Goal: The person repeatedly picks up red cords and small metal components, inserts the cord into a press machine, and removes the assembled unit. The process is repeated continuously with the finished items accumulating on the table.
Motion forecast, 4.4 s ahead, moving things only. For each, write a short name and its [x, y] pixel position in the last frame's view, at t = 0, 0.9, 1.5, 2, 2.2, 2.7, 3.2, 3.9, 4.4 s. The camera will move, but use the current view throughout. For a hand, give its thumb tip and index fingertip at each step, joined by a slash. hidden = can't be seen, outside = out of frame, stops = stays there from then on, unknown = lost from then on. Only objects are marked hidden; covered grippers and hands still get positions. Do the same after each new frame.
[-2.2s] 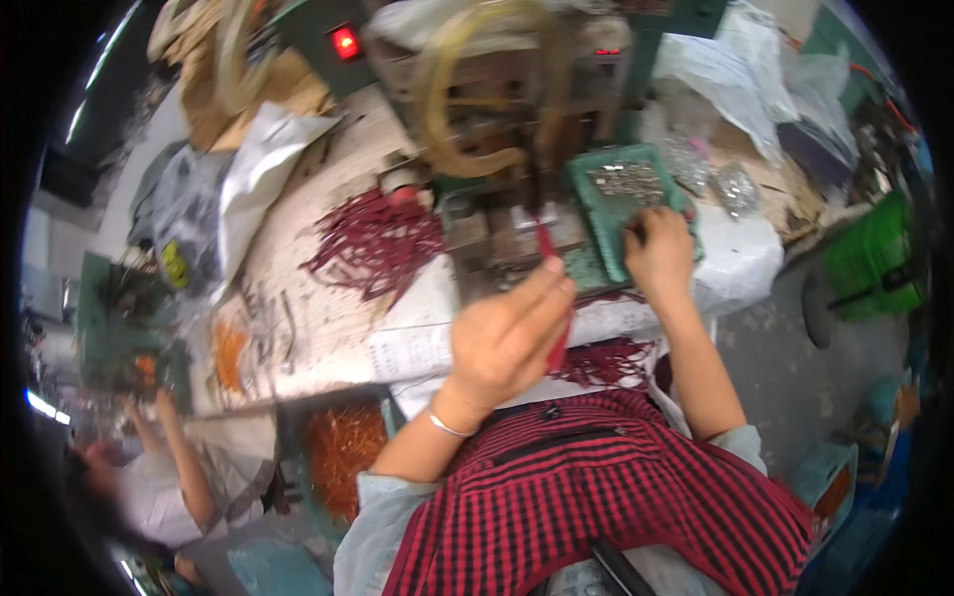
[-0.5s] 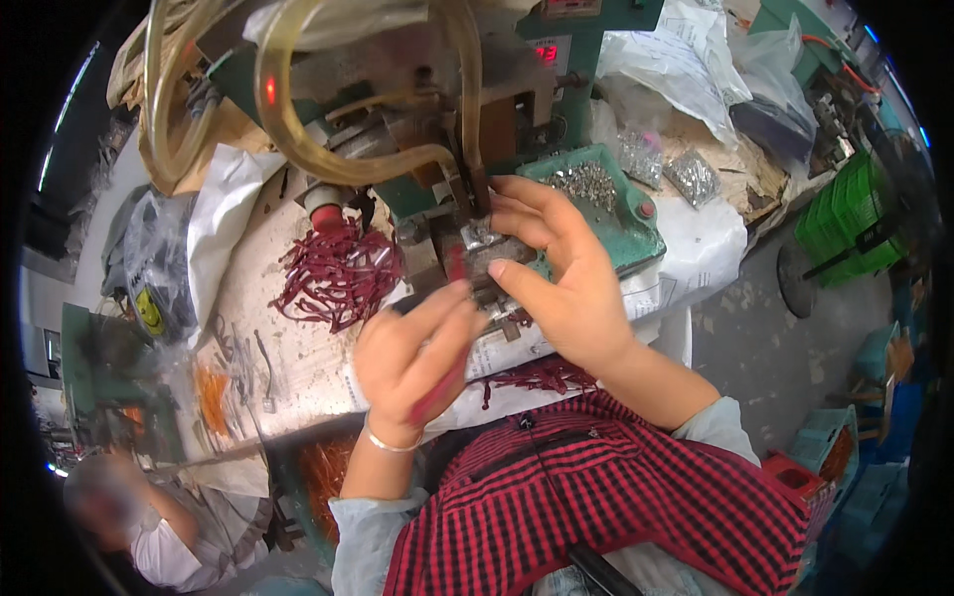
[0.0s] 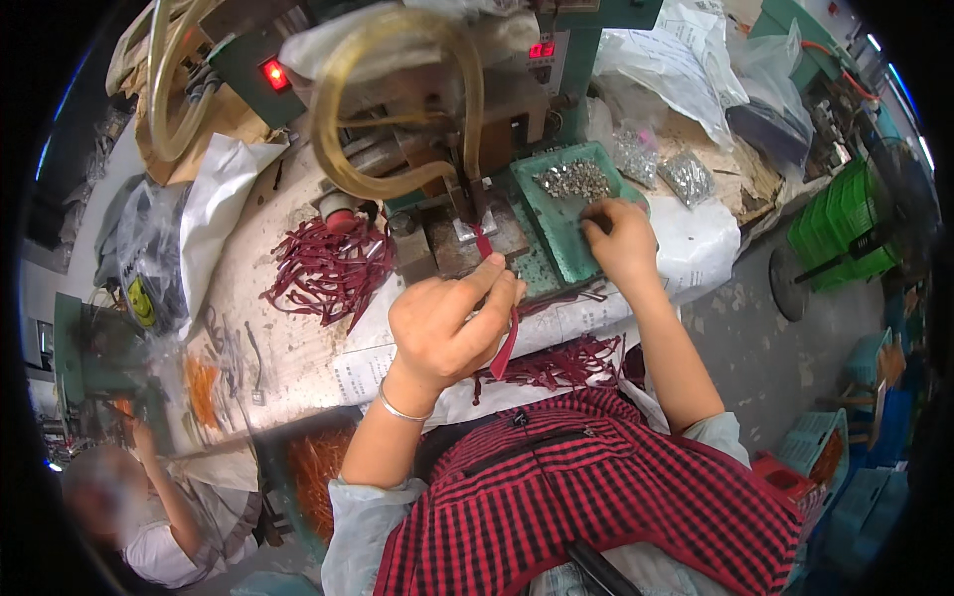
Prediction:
red cord: hidden hidden [323, 269] [455, 282] [506, 300] [510, 304] [509, 291] [509, 291] hidden
red cord: hidden hidden hidden hidden hidden hidden hidden [332, 265] [490, 300]
left hand: [513, 288]/[514, 281] [327, 255]/[330, 246] [340, 257]/[333, 255] [442, 290]/[446, 271] [483, 285]/[507, 269] [495, 308]/[507, 283] [319, 249]/[322, 246] [339, 256]/[341, 247] [495, 302]/[491, 293]
right hand: [589, 224]/[592, 213] [637, 238]/[635, 227] [494, 213]/[511, 169] [566, 203]/[557, 179] [591, 219]/[582, 201] [593, 235]/[597, 229] [598, 215]/[596, 208] [505, 207]/[512, 182] [497, 243]/[507, 168]

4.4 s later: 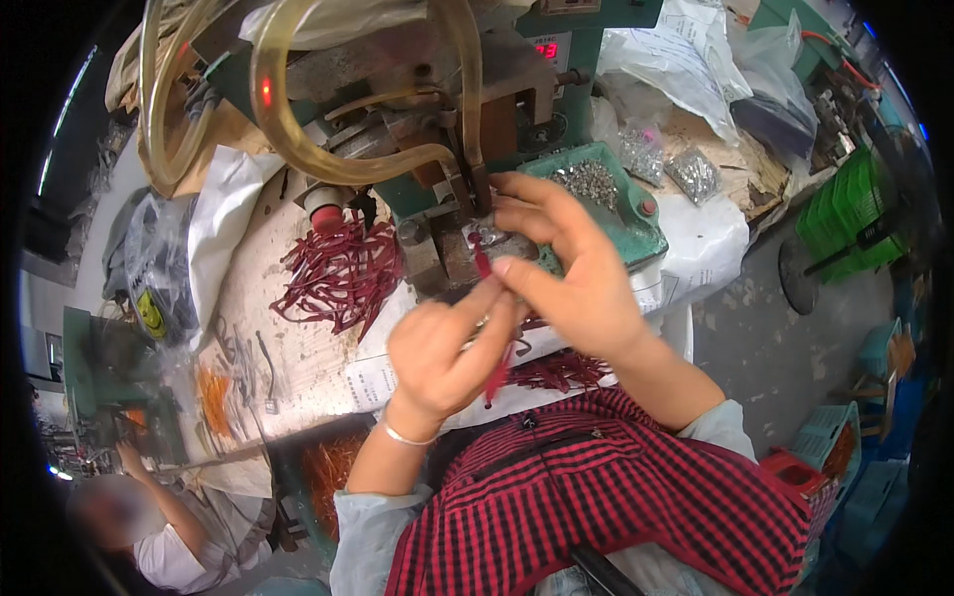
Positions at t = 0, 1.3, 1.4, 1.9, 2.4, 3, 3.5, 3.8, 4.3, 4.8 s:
red cord: hidden hidden hidden [318, 265] [443, 322] [514, 310] [520, 302] [520, 302] [520, 302] hidden
red cord: hidden hidden hidden hidden hidden hidden hidden hidden [342, 287] [488, 322]
left hand: [505, 309]/[500, 300] [297, 290]/[298, 275] [303, 288]/[302, 276] [318, 265]/[311, 250] [466, 311]/[443, 298] [527, 292]/[518, 284] [327, 317]/[322, 311] [362, 314]/[354, 314] [352, 273]/[349, 285] [511, 318]/[494, 309]
right hand: [504, 251]/[511, 174] [625, 223]/[625, 209] [640, 232]/[639, 216] [511, 214]/[518, 187] [505, 270]/[505, 176] [608, 222]/[614, 214] [604, 210]/[606, 199] [635, 230]/[636, 222] [510, 208]/[519, 183] [503, 259]/[511, 175]

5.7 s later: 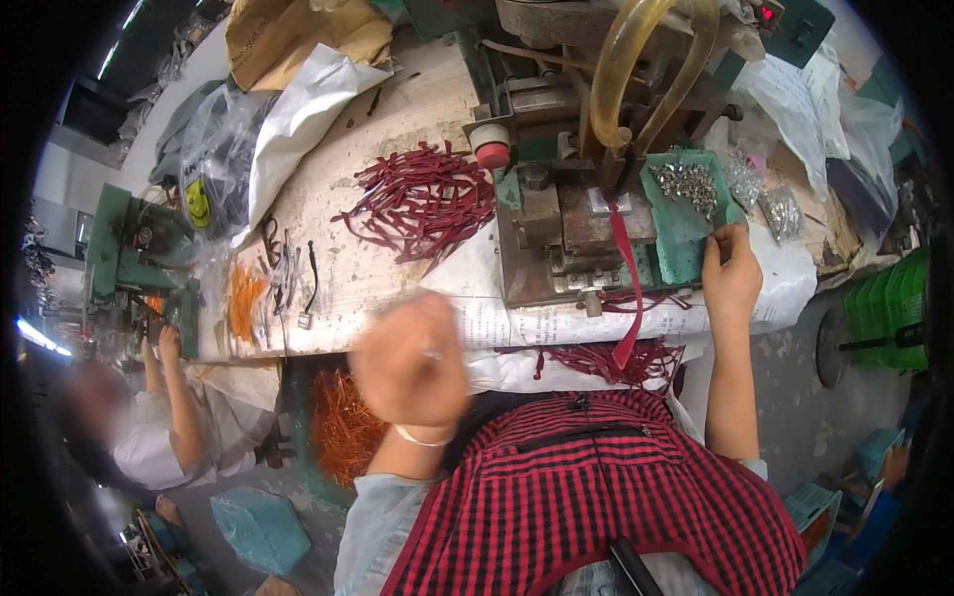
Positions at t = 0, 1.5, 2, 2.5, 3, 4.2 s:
red cord: hidden [564, 283] [618, 281] [632, 279] [632, 279] hidden
left hand: [456, 303]/[464, 300] [586, 279]/[582, 273] [627, 261]/[630, 262] [476, 290]/[484, 272] [355, 265]/[357, 257] [620, 269]/[623, 268]
right hand: [709, 244]/[715, 241] [634, 212]/[644, 152] [716, 221]/[715, 201] [695, 229]/[700, 224] [727, 247]/[728, 238] [675, 200]/[693, 146]

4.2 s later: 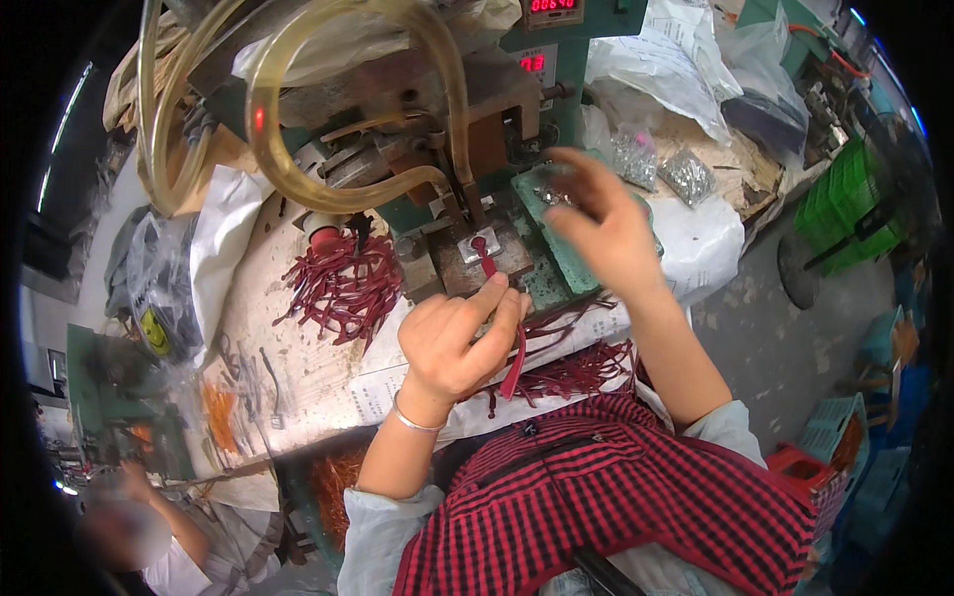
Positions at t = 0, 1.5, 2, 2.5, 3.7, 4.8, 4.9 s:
red cord: hidden [318, 308] [365, 328] [522, 311] [543, 315] hidden hidden
red cord: hidden hidden hidden hidden [308, 342] [521, 308] [520, 311]
left hand: [517, 300]/[513, 301] [341, 297]/[335, 296] [392, 302]/[381, 302] [522, 296]/[523, 296] [293, 344]/[295, 335] [532, 301]/[523, 301] [532, 300]/[526, 302]
right hand: [555, 216]/[560, 157] [574, 236]/[570, 220] [491, 232]/[507, 186] [616, 200]/[624, 169] [648, 248]/[648, 237] [597, 195]/[609, 154] [611, 208]/[619, 182]

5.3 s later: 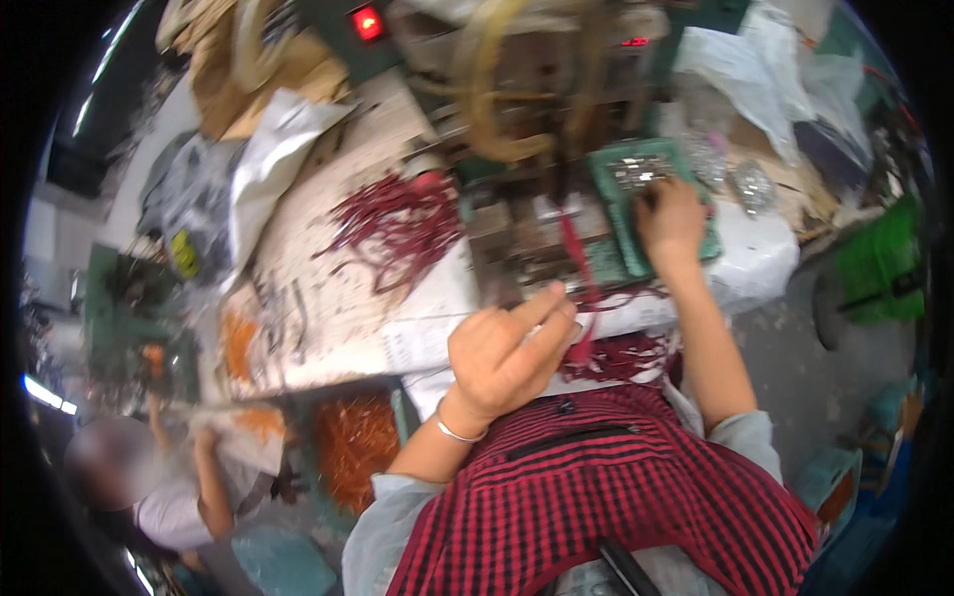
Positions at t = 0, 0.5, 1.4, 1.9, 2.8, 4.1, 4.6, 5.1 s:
red cord: hidden hidden [356, 243] [571, 283] [598, 277] hidden hidden hidden
red cord: hidden hidden hidden hidden hidden [543, 293] [568, 287] [603, 280]
left hand: [553, 319]/[557, 305] [349, 272]/[353, 260] [391, 237]/[388, 232] [587, 274]/[592, 269] [359, 267]/[360, 262] [568, 283]/[565, 274] [583, 267]/[587, 261] [358, 296]/[356, 294]
right hand: [642, 200]/[651, 196] [663, 201]/[660, 190] [567, 194]/[586, 150] [674, 174]/[690, 131] [666, 213]/[669, 204] [570, 246]/[583, 155] [650, 202]/[653, 193] [660, 191]/[663, 185]

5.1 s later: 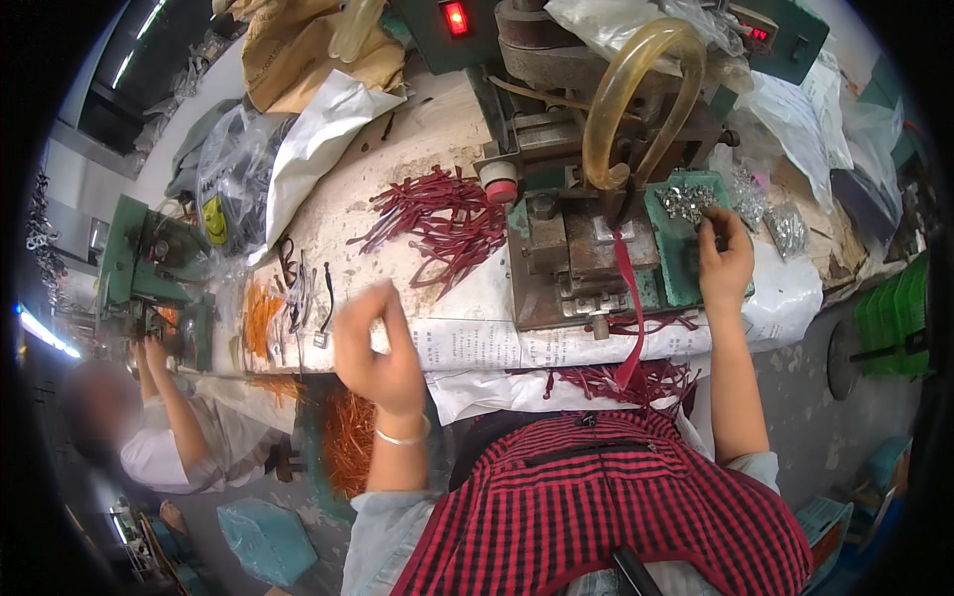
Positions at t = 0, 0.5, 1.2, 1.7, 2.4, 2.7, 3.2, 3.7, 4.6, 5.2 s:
red cord: [635, 301] [635, 301] [601, 302] hidden hidden hidden hidden hidden hidden hidden
red cord: hidden hidden hidden [423, 252] [442, 294] [447, 292] [438, 288] [439, 287] [421, 296] [422, 296]
left hand: [393, 291]/[392, 290] [418, 269]/[418, 260] [429, 272]/[431, 267] [443, 242]/[437, 238] [445, 290]/[443, 297] [454, 288]/[451, 299] [450, 289]/[448, 298] [453, 291]/[451, 299] [428, 293]/[435, 305] [429, 291]/[435, 304]
right hand: [701, 221]/[704, 215] [738, 257]/[739, 245] [614, 221]/[644, 170] [687, 236]/[695, 202] [703, 249]/[711, 226] [713, 248]/[716, 229] [711, 246]/[714, 228] [711, 251]/[714, 234] [687, 260]/[679, 244] [682, 264]/[671, 249]

